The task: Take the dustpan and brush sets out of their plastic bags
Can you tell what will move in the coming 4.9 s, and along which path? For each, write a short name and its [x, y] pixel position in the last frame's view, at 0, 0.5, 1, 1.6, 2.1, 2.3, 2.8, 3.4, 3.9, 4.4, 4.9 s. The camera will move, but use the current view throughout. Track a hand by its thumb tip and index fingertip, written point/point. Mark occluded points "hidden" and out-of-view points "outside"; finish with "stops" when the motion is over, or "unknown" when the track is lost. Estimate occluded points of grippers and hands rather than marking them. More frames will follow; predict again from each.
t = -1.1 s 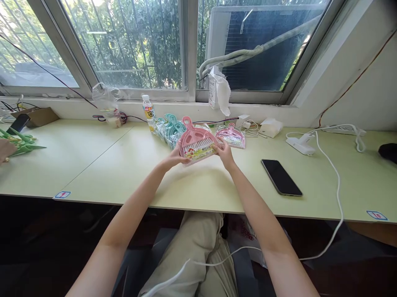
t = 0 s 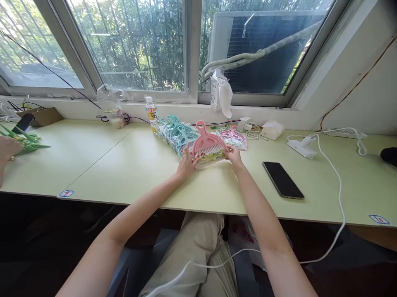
bagged pink dustpan and brush set: [208, 146] [202, 146] [185, 143] [183, 136] [185, 131] [184, 135] stops
pink dustpan: [234, 138] [234, 138] [234, 138] [234, 138] [234, 138] [231, 138] [221, 138] [206, 139] [195, 136] [192, 133] [199, 141]
pink hand brush with white bristles: [234, 139] [234, 139] [234, 139] [234, 139] [234, 139] [231, 139] [221, 139] [205, 139] [195, 137] [192, 134] [199, 142]
clear plastic bag: [235, 140] [235, 140] [235, 140] [235, 140] [235, 140] [232, 139] [222, 140] [206, 141] [195, 139] [194, 138] [200, 141]
colorful paper label card: [236, 144] [236, 144] [236, 144] [236, 144] [236, 144] [230, 143] [221, 145] [206, 148] [197, 147] [198, 146] [205, 149]
left hand: [199, 156]/[189, 141] [183, 155]/[174, 143] [176, 149]/[173, 143] [193, 159]/[197, 154] [192, 160]/[196, 152] [192, 159]/[196, 153] [192, 159]/[196, 152] [186, 144]/[188, 139] [185, 143]/[182, 135] [187, 144]/[183, 136] [189, 144]/[188, 137]
right hand: [222, 151]/[224, 147] [220, 152]/[222, 149] [206, 147]/[207, 145] [202, 143]/[204, 144] [239, 139]/[243, 139] [240, 145]/[244, 146] unknown

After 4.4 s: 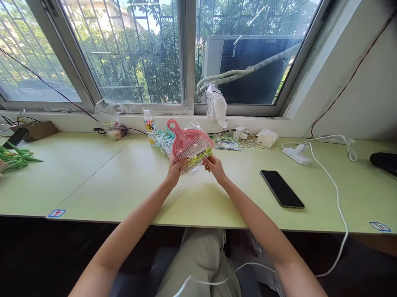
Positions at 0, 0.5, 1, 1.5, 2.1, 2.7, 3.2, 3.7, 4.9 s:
pink dustpan: [190, 144] [198, 152] [195, 151] [204, 149] [208, 145] [212, 162] [206, 164] [209, 171] [216, 176]
pink hand brush with white bristles: [190, 145] [198, 153] [194, 152] [204, 150] [208, 145] [212, 163] [210, 159] [217, 165] [250, 170]
clear plastic bag: [192, 149] [198, 152] [192, 148] [135, 146] [130, 170] stops
colorful paper label card: [197, 158] [204, 160] [203, 162] [212, 158] [215, 156] [240, 159] [246, 166] stops
left hand: [186, 156]/[182, 148] [188, 156]/[187, 149] [173, 150]/[182, 146] [118, 151]/[127, 152] [199, 148]/[194, 138] [199, 157]/[201, 150] [204, 160]/[205, 152] [209, 159]/[211, 152] [202, 162]/[207, 161]
right hand: [203, 157]/[204, 161] [207, 156]/[213, 159] [205, 158]/[208, 156] [214, 155]/[217, 154] [218, 154]/[218, 151] [243, 163]/[242, 151] [208, 156]/[210, 157] [214, 157]/[218, 159] [246, 160]/[251, 162]

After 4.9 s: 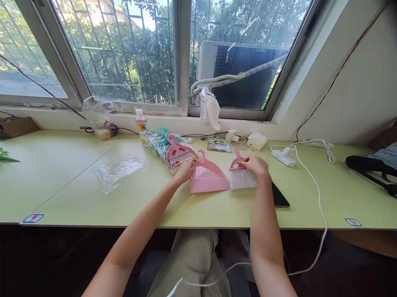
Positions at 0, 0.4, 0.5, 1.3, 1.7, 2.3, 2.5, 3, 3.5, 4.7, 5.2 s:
pink dustpan: [208, 177] [210, 182] [210, 183] [212, 182] [218, 181] [218, 181] [216, 182] [215, 183] [214, 183] [208, 164] [202, 155]
pink hand brush with white bristles: [241, 171] [238, 175] [237, 175] [221, 179] [220, 181] [219, 181] [218, 182] [217, 183] [216, 183] [206, 165] [201, 157]
left hand: [194, 163]/[199, 162] [198, 168]/[198, 170] [199, 169]/[198, 170] [204, 172]/[201, 179] [198, 171]/[200, 171] [193, 164]/[195, 160] [190, 162]/[193, 154] [191, 167]/[202, 166] [196, 173]/[202, 173] [203, 166]/[201, 158] [197, 159]/[195, 153]

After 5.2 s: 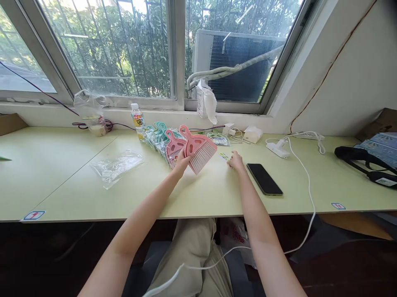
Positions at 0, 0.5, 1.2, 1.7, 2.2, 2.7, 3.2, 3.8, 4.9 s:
pink dustpan: [200, 149] [197, 146] [192, 144] [195, 145] [195, 144] [191, 148] [194, 149] [190, 151] [196, 147]
pink hand brush with white bristles: [199, 151] [196, 148] [193, 146] [194, 146] [194, 145] [190, 148] [192, 149] [189, 151] [195, 147]
clear plastic bag: [117, 167] [117, 167] [117, 167] [117, 167] [117, 167] [124, 164] [124, 166] [129, 158] [165, 134]
colorful paper label card: hidden hidden [208, 147] [204, 151] [204, 151] [202, 152] [204, 152] [202, 154] [208, 150]
left hand: [196, 153]/[193, 147] [193, 150]/[189, 144] [194, 150]/[185, 143] [199, 156]/[187, 144] [200, 155]/[187, 143] [131, 164]/[130, 159] [125, 175]/[125, 176] [122, 167]/[122, 170] [159, 143]/[157, 143]

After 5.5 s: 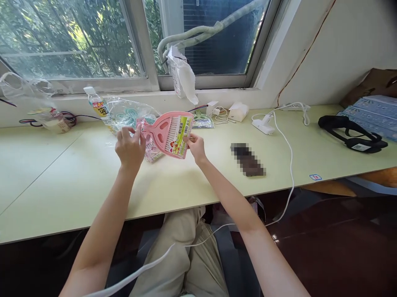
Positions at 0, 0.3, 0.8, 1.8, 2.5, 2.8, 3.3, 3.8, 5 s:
pink dustpan: [169, 133] [173, 130] [176, 123] [183, 126] [181, 124] [179, 126] [183, 125] [187, 123] [191, 137]
pink hand brush with white bristles: [168, 133] [171, 129] [175, 123] [182, 125] [180, 124] [178, 127] [181, 125] [186, 123] [191, 137]
clear plastic bag: [131, 116] [159, 101] [169, 97] [184, 109] [179, 111] [176, 112] [182, 110] [188, 112] [192, 132]
colorful paper label card: [181, 136] [180, 133] [187, 132] [190, 134] [190, 131] [192, 132] [191, 131] [195, 130] [198, 144]
left hand: [142, 134]/[142, 126] [162, 124]/[163, 115] [159, 116]/[148, 111] [180, 129]/[177, 127] [176, 129]/[178, 131] [173, 131]/[178, 132] [171, 126]/[171, 123] [186, 133]/[180, 127] [192, 147]/[190, 143]
right hand: [181, 134]/[181, 135] [181, 132]/[181, 134] [189, 130]/[186, 134] [191, 133]/[189, 136] [192, 128]/[190, 132] [192, 129]/[190, 132] [191, 131]/[192, 133] [195, 130]/[195, 132] [260, 160]/[252, 157]

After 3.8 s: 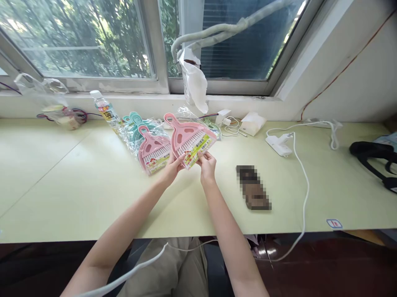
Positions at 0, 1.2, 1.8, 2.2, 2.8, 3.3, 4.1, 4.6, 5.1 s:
pink dustpan: [190, 140] [194, 153] [196, 154] [200, 152] [191, 146] [192, 146] [201, 149] [209, 147] [203, 149]
pink hand brush with white bristles: [189, 140] [193, 153] [196, 154] [199, 152] [189, 146] [191, 146] [200, 149] [208, 147] [201, 149]
clear plastic bag: [190, 134] [193, 152] [195, 153] [198, 151] [191, 144] [193, 145] [201, 150] [209, 150] [204, 154]
colorful paper label card: [198, 149] [200, 162] [201, 163] [202, 161] [195, 154] [197, 155] [205, 160] [211, 157] [207, 158]
left hand: [186, 154]/[182, 143] [193, 166]/[191, 159] [193, 166]/[192, 157] [194, 164]/[191, 153] [187, 160]/[180, 148] [189, 161]/[181, 148] [198, 166]/[193, 156] [205, 176]/[210, 172] [199, 167]/[195, 155]
right hand: [198, 149]/[198, 150] [268, 193]/[259, 184] [270, 192]/[263, 183] [245, 182]/[239, 180] [210, 154]/[207, 158] [206, 157]/[207, 158] [210, 161]/[213, 157] stops

